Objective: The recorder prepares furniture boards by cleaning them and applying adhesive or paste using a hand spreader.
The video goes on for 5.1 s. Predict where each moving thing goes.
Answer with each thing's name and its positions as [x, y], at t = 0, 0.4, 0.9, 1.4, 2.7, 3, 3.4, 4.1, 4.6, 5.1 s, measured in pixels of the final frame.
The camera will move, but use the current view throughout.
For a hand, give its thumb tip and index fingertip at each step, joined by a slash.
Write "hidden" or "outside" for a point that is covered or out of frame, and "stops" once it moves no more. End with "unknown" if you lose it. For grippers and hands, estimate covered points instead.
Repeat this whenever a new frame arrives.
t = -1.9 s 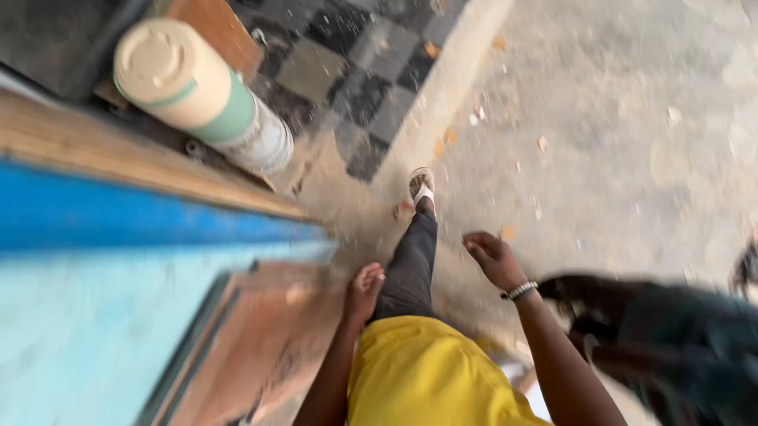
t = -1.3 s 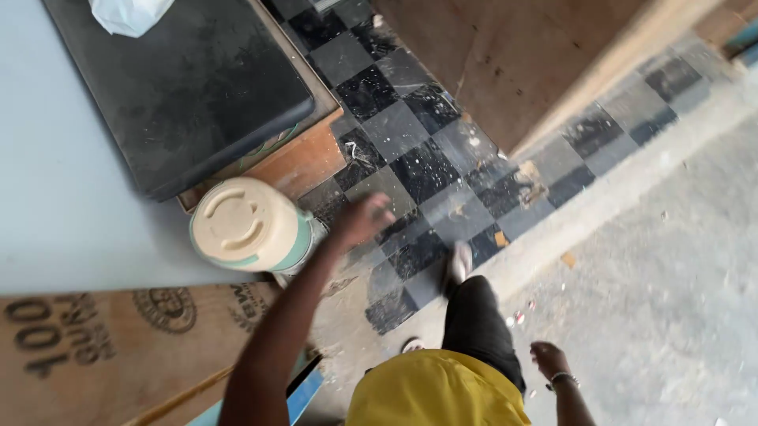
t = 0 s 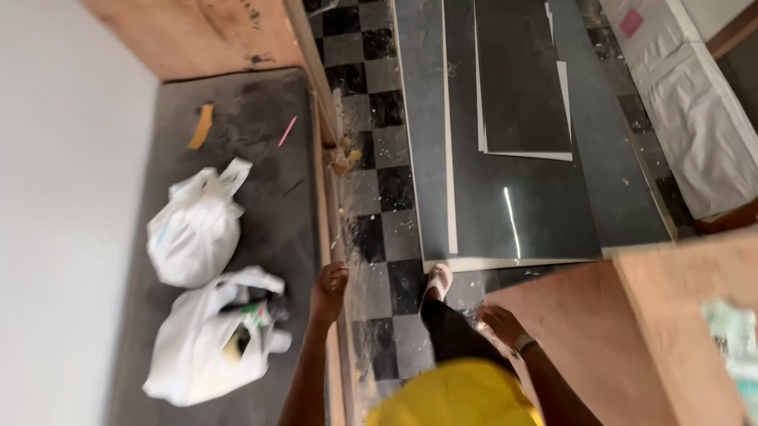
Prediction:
red plastic spreader with white paste edge: hidden hidden hidden outside [228, 31] [218, 26] [258, 72] [333, 159] [434, 351] outside
left hand: [346, 273]/[342, 264] [340, 187]/[340, 183] outside outside unknown
right hand: [480, 312]/[475, 310] [415, 128]/[416, 129] outside outside [230, 48]/[225, 52] [210, 37]/[210, 40] unknown

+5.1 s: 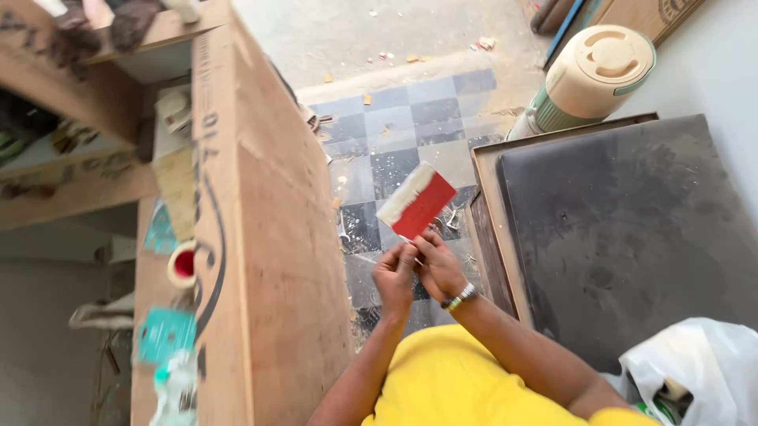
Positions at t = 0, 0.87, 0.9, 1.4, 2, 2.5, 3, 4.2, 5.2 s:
red plastic spreader with white paste edge: [417, 204] outside outside outside outside outside outside outside outside
left hand: [413, 252]/[414, 245] outside outside outside outside outside outside outside outside
right hand: [421, 242]/[419, 238] outside outside outside outside outside outside outside outside

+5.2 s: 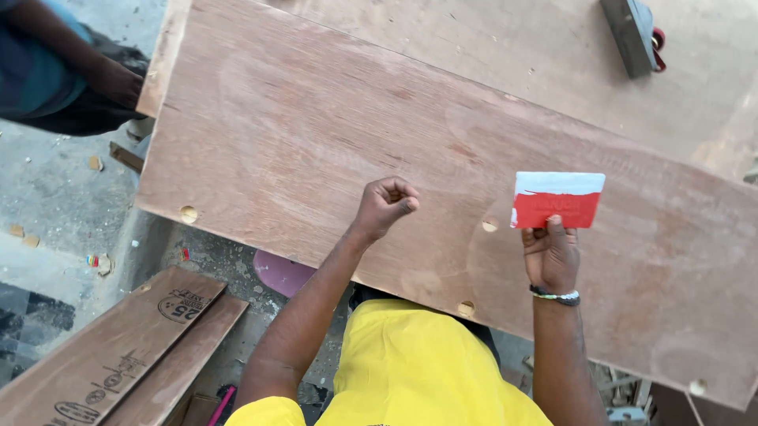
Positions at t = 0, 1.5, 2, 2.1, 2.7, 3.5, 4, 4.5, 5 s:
red plastic spreader with white paste edge: [557, 200] [487, 373] [448, 365] [438, 367] [450, 349] [596, 336] [650, 300] [544, 150] [475, 3]
left hand: [418, 200]/[414, 197] outside/[478, 382] outside/[415, 394] outside/[418, 399] outside/[410, 394] [396, 338]/[398, 328] [347, 327]/[369, 342] [368, 181]/[346, 170] [357, 126]/[326, 109]
right hand: [558, 218]/[557, 206] [504, 394]/[491, 372] [463, 381]/[450, 361] [456, 384]/[443, 363] [466, 365]/[454, 357] [596, 351]/[589, 334] [649, 313]/[638, 296] [561, 164]/[560, 156] [502, 4]/[503, 1]

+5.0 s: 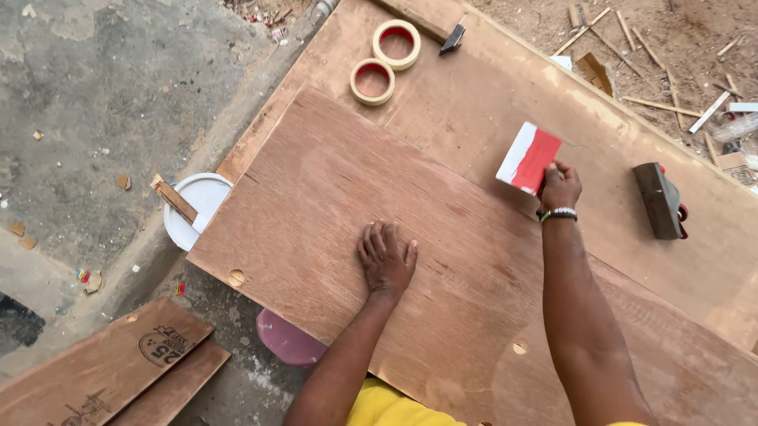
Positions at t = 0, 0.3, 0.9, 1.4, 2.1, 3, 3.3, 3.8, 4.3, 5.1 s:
left hand: [413, 242]/[390, 222] [414, 243]/[392, 223] [429, 273]/[397, 246] [530, 393]/[528, 355] outside/[503, 374] outside/[489, 382] outside outside outside/[346, 422] [458, 309]/[427, 279]
right hand: [550, 164]/[551, 161] [556, 160]/[558, 158] outside outside [550, 425]/[550, 406] [522, 412]/[522, 395] [526, 424]/[516, 425] outside [527, 407]/[525, 419] [545, 267]/[547, 260]

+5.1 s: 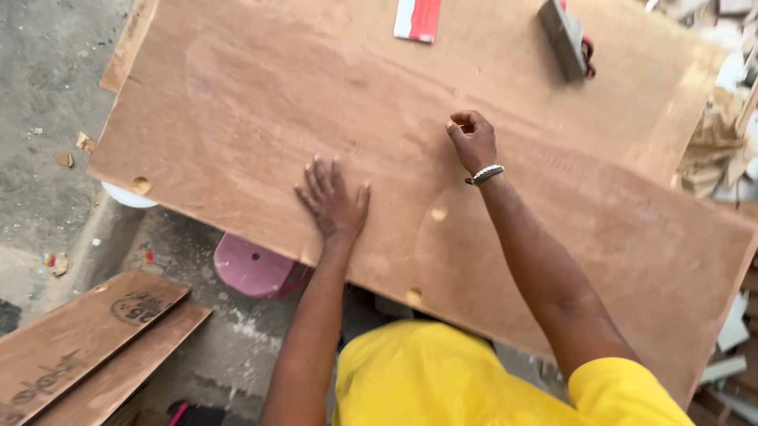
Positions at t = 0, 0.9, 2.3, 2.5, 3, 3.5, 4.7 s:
small metal hand plane with red knob: [567, 40] [533, 61] [512, 90] [421, 45] [499, 89] [427, 67] [545, 119]
left hand: [369, 186]/[331, 160] [383, 119]/[338, 105] [376, 94]/[345, 74] [374, 98]/[346, 74] [374, 100]/[345, 77] [371, 101]/[343, 76] [368, 103]/[343, 77]
right hand: [447, 126]/[451, 121] [542, 85]/[534, 74] [514, 122]/[513, 107] [433, 87]/[434, 74] [510, 124]/[507, 109] [436, 100]/[433, 88] [553, 147]/[550, 132]

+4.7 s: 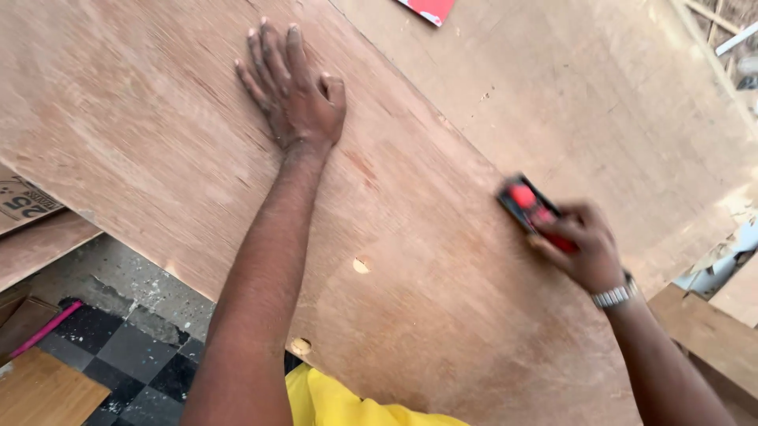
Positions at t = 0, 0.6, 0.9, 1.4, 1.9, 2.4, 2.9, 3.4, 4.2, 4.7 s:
small metal hand plane with red knob: [535, 214] [373, 44] outside [507, 195] [500, 197] [525, 190] [658, 368] [636, 369] outside outside
left hand: [321, 76]/[288, 23] [319, 74]/[281, 22] [321, 72]/[278, 15] [339, 106]/[318, 41] [317, 53]/outside [418, 193]/[416, 121] [433, 164]/[415, 116] [427, 156]/[415, 117] outside outside
right hand: [532, 237]/[538, 215] [381, 87]/[385, 65] outside [515, 183]/[513, 169] [506, 199]/[511, 185] [538, 207]/[526, 189] [669, 382]/[658, 326] [629, 382]/[639, 351] outside outside

